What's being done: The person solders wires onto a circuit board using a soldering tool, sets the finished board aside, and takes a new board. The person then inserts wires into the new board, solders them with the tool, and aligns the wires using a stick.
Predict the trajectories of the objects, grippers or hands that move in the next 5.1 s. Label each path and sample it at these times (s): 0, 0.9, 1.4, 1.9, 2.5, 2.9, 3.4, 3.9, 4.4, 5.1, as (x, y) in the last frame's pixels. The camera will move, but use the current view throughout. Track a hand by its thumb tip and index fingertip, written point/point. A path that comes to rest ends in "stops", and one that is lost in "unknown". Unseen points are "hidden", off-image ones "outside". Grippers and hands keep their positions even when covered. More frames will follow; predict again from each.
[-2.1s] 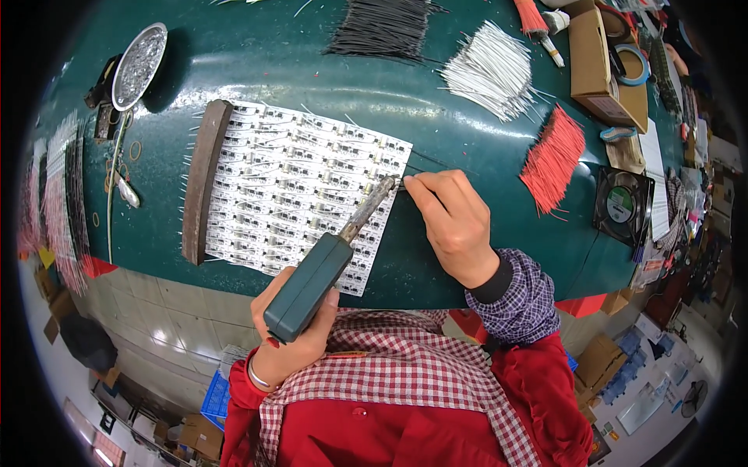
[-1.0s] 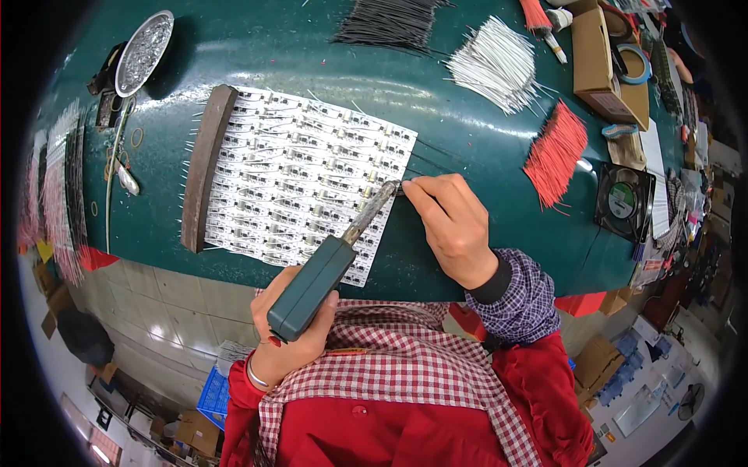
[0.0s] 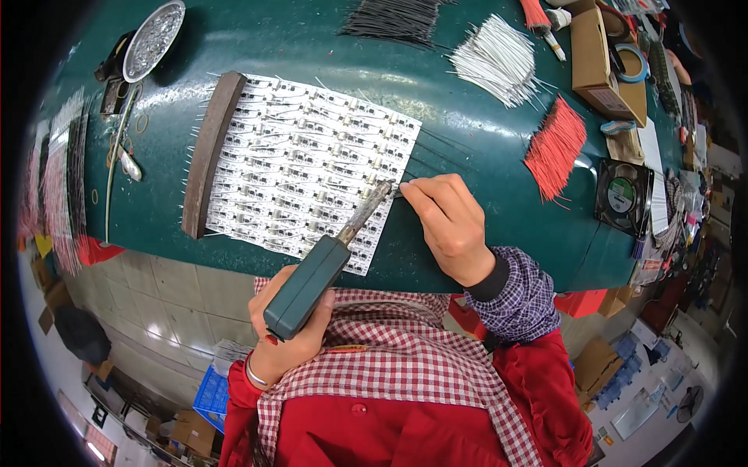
dark green soldering gun: (321, 264) (309, 271) (322, 274) (307, 279) (315, 283) (317, 284) (305, 289) (312, 293) (318, 292) (305, 302)
small bunch of black wires: (399, 191) (396, 202) (393, 204) (393, 203) (389, 217) (390, 216) (389, 226) (387, 228) (385, 227) (384, 240)
left hand: (324, 299)/(319, 280) (319, 307)/(311, 289) (325, 308)/(320, 291) (318, 313)/(310, 295) (321, 319)/(313, 300) (322, 319)/(317, 303) (315, 323)/(307, 304) (319, 325)/(313, 309) (321, 324)/(316, 308) (314, 332)/(309, 316)
right hand: (416, 210)/(412, 186) (416, 218)/(407, 197) (413, 221)/(403, 200) (416, 220)/(402, 200) (412, 233)/(401, 214) (414, 232)/(398, 214) (410, 234)/(400, 223) (406, 238)/(397, 226) (404, 241)/(394, 226) (401, 248)/(393, 238)

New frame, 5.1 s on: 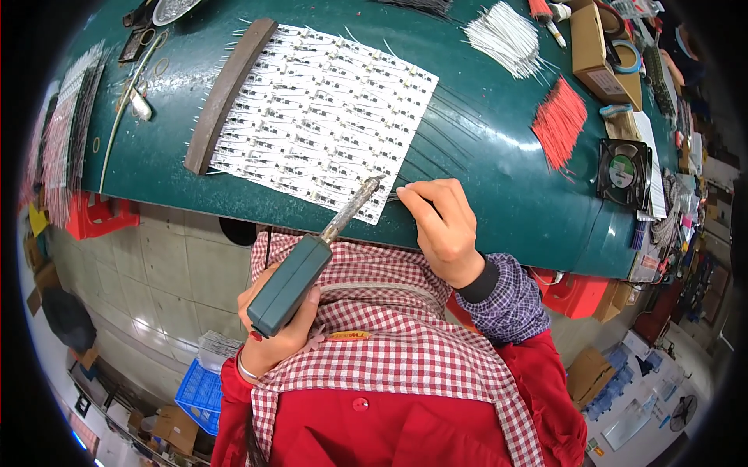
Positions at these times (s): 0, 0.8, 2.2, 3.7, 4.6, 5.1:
dark green soldering gun: (304, 263) (313, 263) (308, 272) (295, 282) (298, 282) (280, 269)
small bunch of black wires: (395, 194) (393, 193) (389, 204) (385, 216) (384, 213) (457, 219)
left hand: (311, 298)/(307, 279) (316, 299)/(311, 283) (314, 307)/(309, 293) (307, 315)/(304, 299) (308, 316)/(301, 302) (297, 305)/(288, 280)
right hand: (411, 206)/(406, 189) (409, 206)/(404, 189) (408, 215)/(400, 201) (407, 229)/(396, 213) (406, 229)/(394, 212) (471, 229)/(467, 220)

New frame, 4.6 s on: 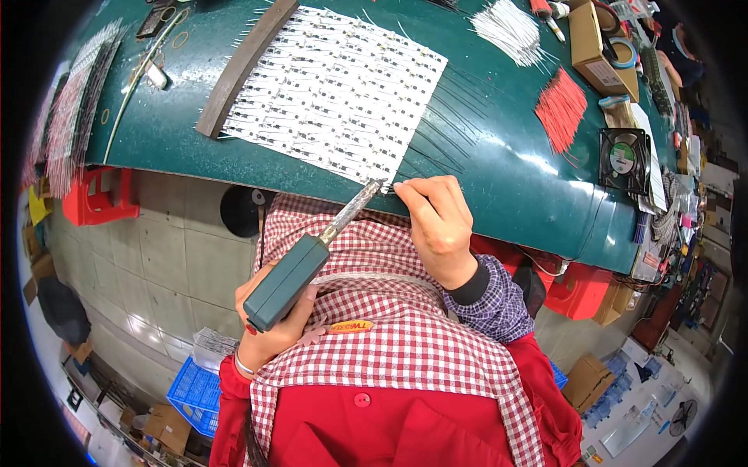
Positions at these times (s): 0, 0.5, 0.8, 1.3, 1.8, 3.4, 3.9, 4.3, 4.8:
dark green soldering gun: (302, 259) (283, 246) (278, 239) (271, 217) (251, 187) (325, 122) (361, 122) (371, 121) (355, 124)
small bunch of black wires: (393, 188) (466, 192) (429, 153) (509, 141) hidden hidden hidden hidden hidden
left hand: (309, 296)/(303, 280) (299, 284)/(291, 258) (300, 270)/(291, 256) (290, 246)/(285, 235) (272, 220)/(256, 188) (331, 172)/(318, 132) (363, 167)/(362, 152) (370, 156)/(362, 143) (363, 169)/(350, 151)
right hand: (414, 206)/(403, 185) (480, 203)/(477, 192) (430, 164)/(434, 151) (516, 138)/(518, 128) (477, 10)/outside (472, 88)/(462, 73) (463, 98)/(455, 80) stops

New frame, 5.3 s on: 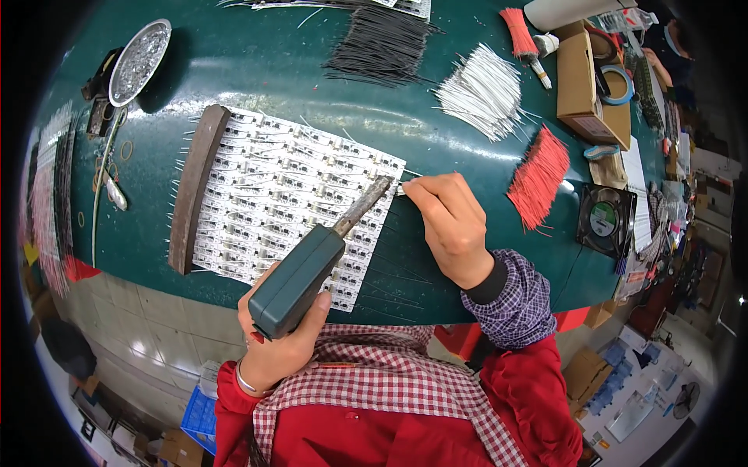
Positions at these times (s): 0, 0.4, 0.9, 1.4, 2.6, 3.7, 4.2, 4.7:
dark green soldering gun: (316, 257) (322, 258) (309, 262) (319, 272) (324, 262) (308, 277) (317, 276) (308, 277)
small bunch of white wires: (401, 190) (399, 190) (400, 189) (398, 203) (399, 190) (396, 207) stops
left hand: (324, 297)/(312, 278) (327, 297)/(321, 279) (318, 301)/(308, 281) (317, 308)/(313, 288) (323, 301)/(317, 286) (312, 314)/(304, 293) (316, 313)/(311, 296) (314, 313)/(309, 298)
right hand: (422, 203)/(413, 185) (418, 204)/(411, 186) (418, 204)/(411, 187) (415, 219)/(410, 199) (416, 207)/(411, 189) (414, 222)/(408, 204) stops

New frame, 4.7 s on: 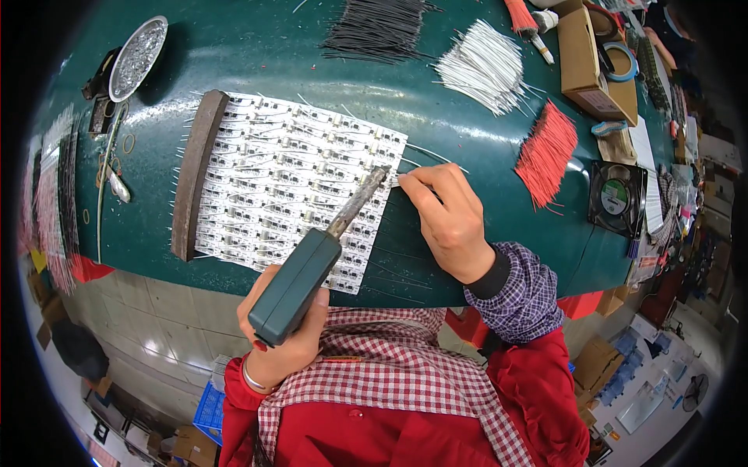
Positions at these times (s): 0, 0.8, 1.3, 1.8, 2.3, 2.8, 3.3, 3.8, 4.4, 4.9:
dark green soldering gun: (312, 260) (315, 273) (315, 273) (303, 282) (310, 285) (314, 283) (301, 289) (305, 296) (311, 294) (297, 301)
small bunch of white wires: (396, 181) (395, 195) (394, 195) (394, 209) (389, 207) (389, 205) (391, 215) (385, 222) stops
left hand: (318, 297)/(313, 282) (317, 308)/(311, 290) (319, 310)/(313, 296) (312, 316)/(302, 297) (315, 319)/(308, 302) (317, 318)/(311, 305) (312, 323)/(302, 305) (311, 328)/(303, 309) (313, 328)/(309, 314) (308, 332)/(299, 315)
right hand: (415, 200)/(408, 179) (415, 215)/(406, 193) (418, 213)/(404, 192) (413, 224)/(406, 203) (413, 224)/(399, 205) (408, 227)/(400, 204) (414, 229)/(400, 211) (407, 235)/(393, 220) (408, 236)/(392, 220) (408, 241)/(397, 224)

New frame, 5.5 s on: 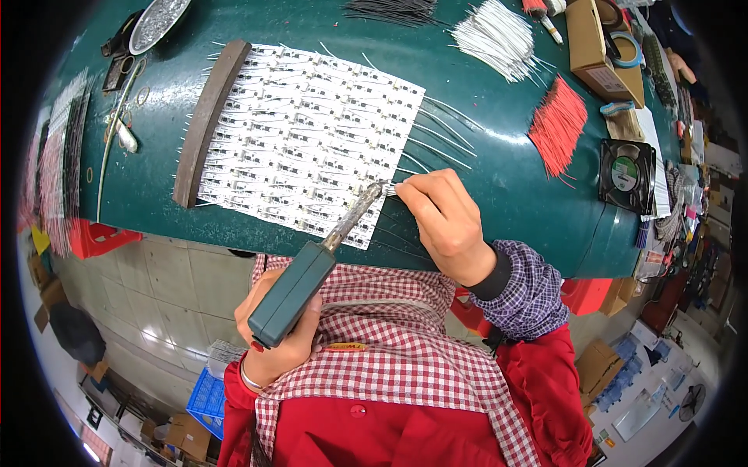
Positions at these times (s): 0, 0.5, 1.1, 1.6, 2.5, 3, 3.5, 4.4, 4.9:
dark green soldering gun: (307, 270) (304, 270) (298, 278) (309, 278) (297, 288) (304, 291) (297, 293) (298, 300) (303, 298)
small bunch of white wires: (393, 190) (393, 189) (391, 202) (388, 203) (385, 217) (384, 214) (382, 214) (378, 226) (378, 225)
left hand: (312, 304)/(306, 284) (312, 307)/(305, 291) (306, 313)/(297, 292) (313, 312)/(305, 293) (305, 322)/(296, 302) (310, 321)/(303, 305) (307, 324)/(299, 309) stops
right hand: (417, 206)/(403, 187) (412, 209)/(404, 187) (412, 217)/(401, 200) (409, 218)/(398, 200) (404, 231)/(398, 214) (402, 233)/(394, 213) (401, 235)/(394, 212) (399, 241)/(388, 227) (401, 244)/(388, 226)

